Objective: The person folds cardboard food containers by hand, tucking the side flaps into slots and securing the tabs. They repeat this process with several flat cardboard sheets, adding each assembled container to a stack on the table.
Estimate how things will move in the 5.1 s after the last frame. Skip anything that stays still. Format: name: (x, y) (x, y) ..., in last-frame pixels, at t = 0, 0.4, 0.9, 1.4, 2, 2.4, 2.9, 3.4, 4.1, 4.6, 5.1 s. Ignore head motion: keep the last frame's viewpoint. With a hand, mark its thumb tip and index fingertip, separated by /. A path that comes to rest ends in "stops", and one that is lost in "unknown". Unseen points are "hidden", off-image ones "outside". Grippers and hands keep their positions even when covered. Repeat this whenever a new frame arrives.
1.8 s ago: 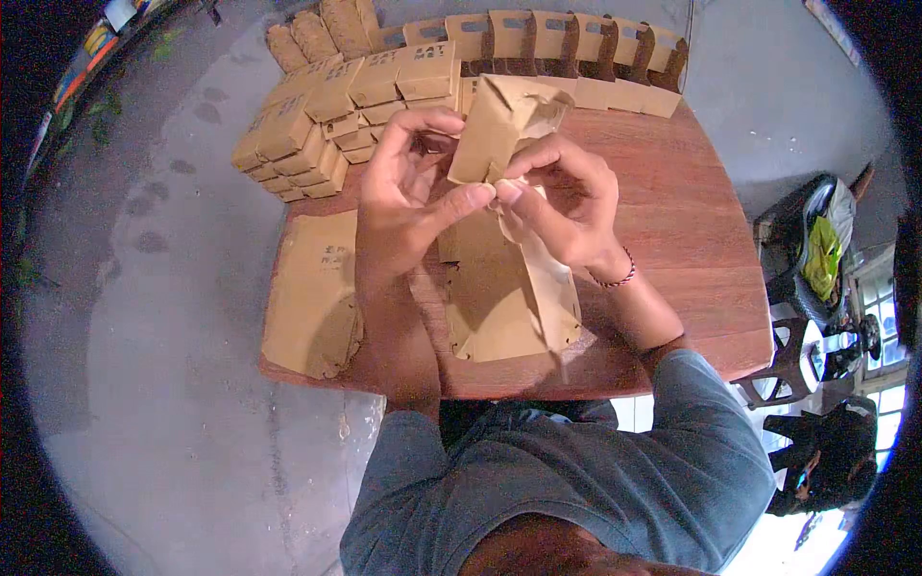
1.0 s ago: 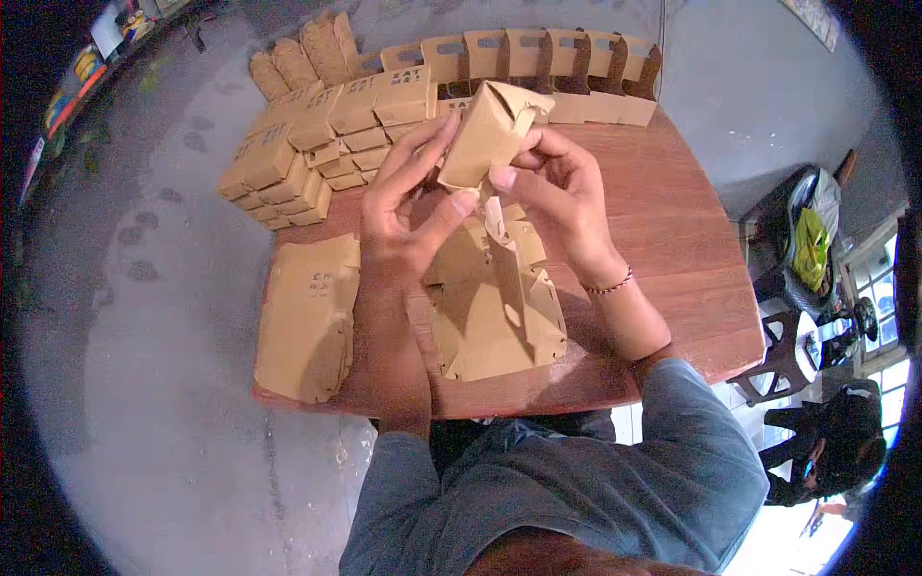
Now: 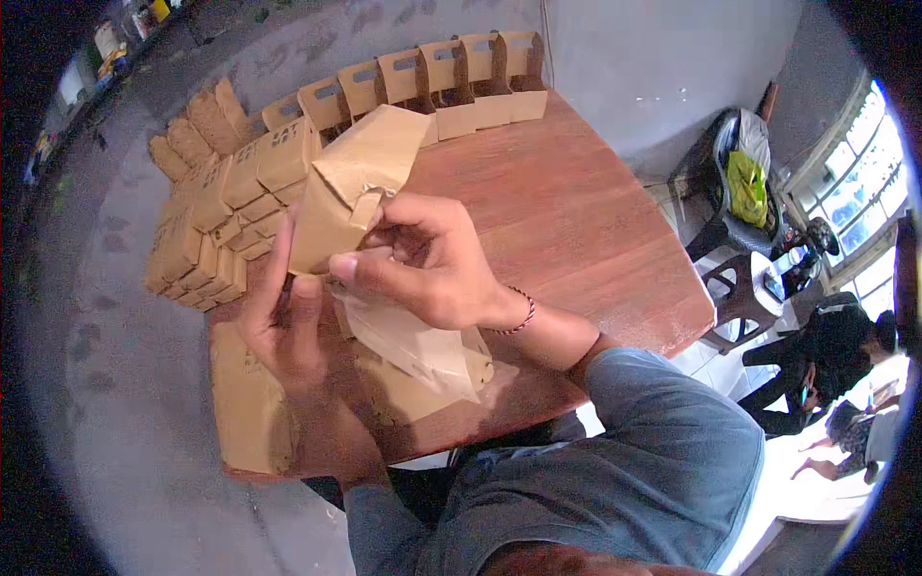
brown cardboard clamshell food container: (353, 223) (338, 237) (319, 223) (339, 231) (380, 201) (382, 183) (375, 210) (359, 248) (339, 271) (343, 315) (350, 286)
left hand: (310, 275)/(285, 225) (294, 266)/(271, 221) (298, 244)/(269, 218) (314, 241)/(272, 201) (450, 321)/(404, 227) (440, 307)/(380, 228) (330, 261)/(302, 229) (246, 245)/(259, 229) (308, 274)/(285, 260) (325, 252)/(287, 249) (237, 291)/(254, 226)
right hand: (345, 268)/(338, 244) (320, 293)/(319, 272) (331, 257)/(322, 237) (338, 206)/(337, 204) (371, 159)/(373, 161) (395, 141)/(396, 135) (387, 141)/(396, 123) (342, 193)/(349, 156) (324, 224)/(333, 202) (337, 263)/(327, 250) (371, 171)/(376, 160)

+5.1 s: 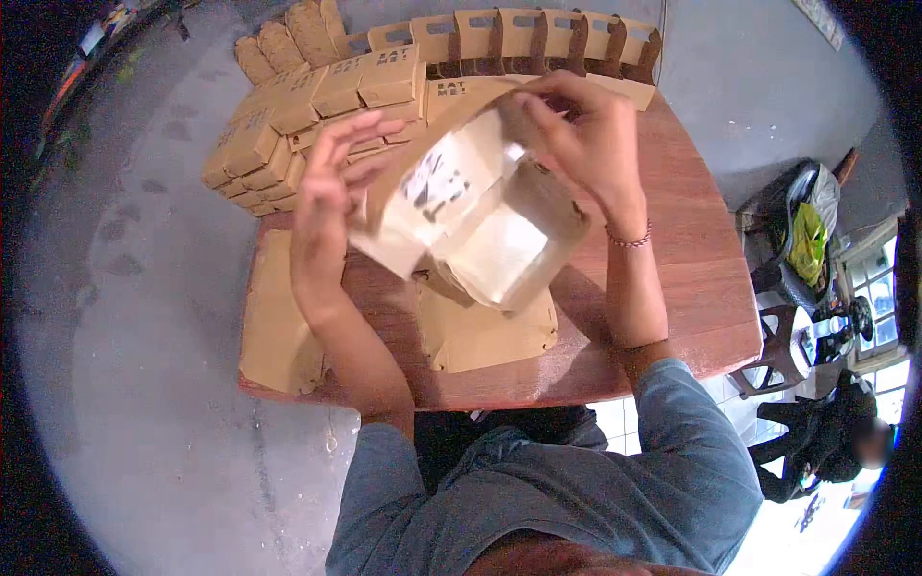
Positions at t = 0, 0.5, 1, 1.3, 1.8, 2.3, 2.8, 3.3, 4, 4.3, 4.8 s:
brown cardboard clamshell food container: (475, 204) (445, 184) (441, 176) (484, 204) (444, 202) (458, 196) (456, 198) (449, 195) (454, 239) (447, 229) (429, 206)
left hand: (357, 169)/(374, 118) (361, 143)/(367, 109) (367, 135)/(374, 110) (447, 155)/(449, 119) (398, 141)/(400, 137) (416, 152)/(405, 151) (420, 155)/(411, 149) (423, 163)/(418, 155) (451, 157)/(418, 131) (428, 153)/(406, 125) (336, 148)/(332, 117)
right hand: (524, 98)/(528, 89) (531, 84)/(546, 81) (483, 126)/(493, 149) (489, 117)/(481, 147) (486, 113)/(488, 118) (455, 145)/(456, 141) (452, 154)/(459, 151) (455, 156)/(455, 146) (446, 165)/(442, 154) (438, 165)/(433, 158) (479, 191)/(484, 169)

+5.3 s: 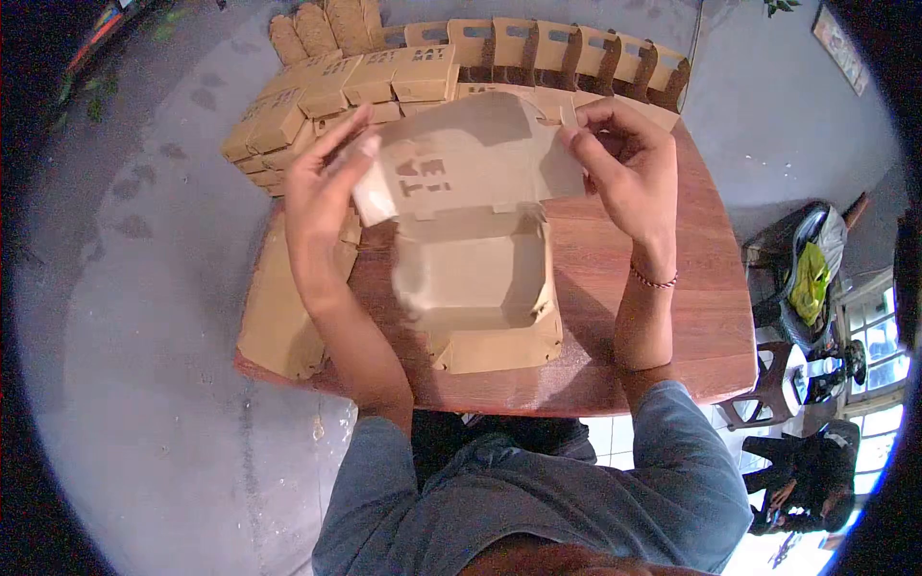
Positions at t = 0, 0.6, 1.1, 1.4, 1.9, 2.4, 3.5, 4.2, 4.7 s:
brown cardboard clamshell food container: (473, 213) (472, 211) (453, 235) (442, 221) (452, 218) (470, 231) (495, 92) (443, 91) (413, 100)
left hand: (362, 139)/(350, 107) (454, 136)/(452, 115) (456, 163)/(452, 127) (482, 192)/(476, 149) (494, 216)/(490, 180) (496, 191)/(490, 168) (342, 133)/(412, 88) (264, 161)/(349, 93) (282, 163)/(341, 107)
right hand: (565, 136)/(570, 132) (529, 163)/(535, 150) (486, 192)/(495, 170) (492, 194)/(494, 166) (510, 202)/(494, 160) (517, 187)/(507, 160) (662, 117)/(671, 94) (593, 168)/(603, 144) (544, 216)/(537, 197)

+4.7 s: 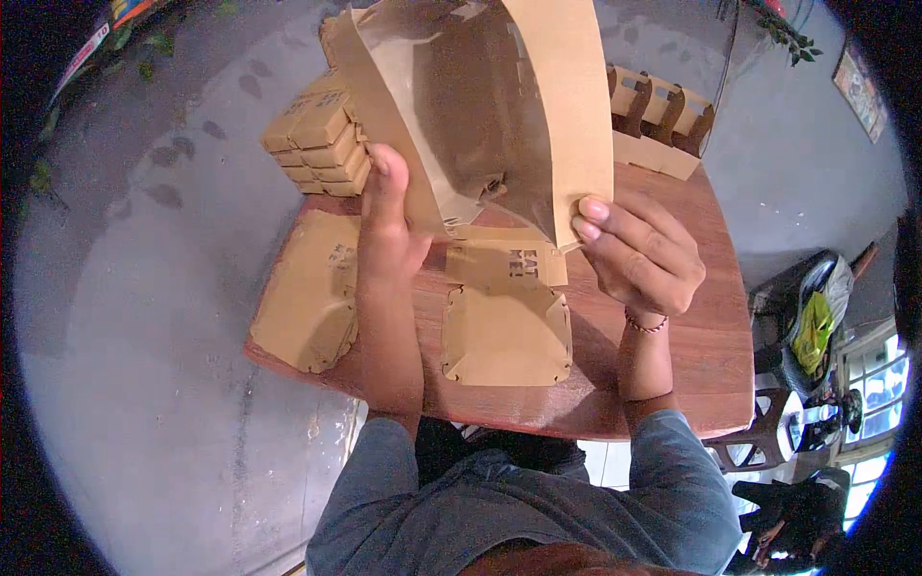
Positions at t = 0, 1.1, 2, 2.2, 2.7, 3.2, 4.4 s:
brown cardboard clamshell food container: (483, 122) (448, 143) (430, 173) (430, 168) (429, 166) (419, 180) (420, 153)
left hand: (354, 156)/(406, 117) (303, 174)/(365, 124) (277, 227)/(330, 104) (280, 225)/(354, 113) (284, 194)/(351, 136) (310, 166)/(345, 138) (368, 168)/(330, 134)
right hand: (582, 237)/(580, 220) (572, 218)/(575, 199) (573, 218)/(581, 200) (578, 223)/(580, 203) (576, 222)/(579, 202) (549, 259)/(544, 238) (536, 225)/(540, 176)

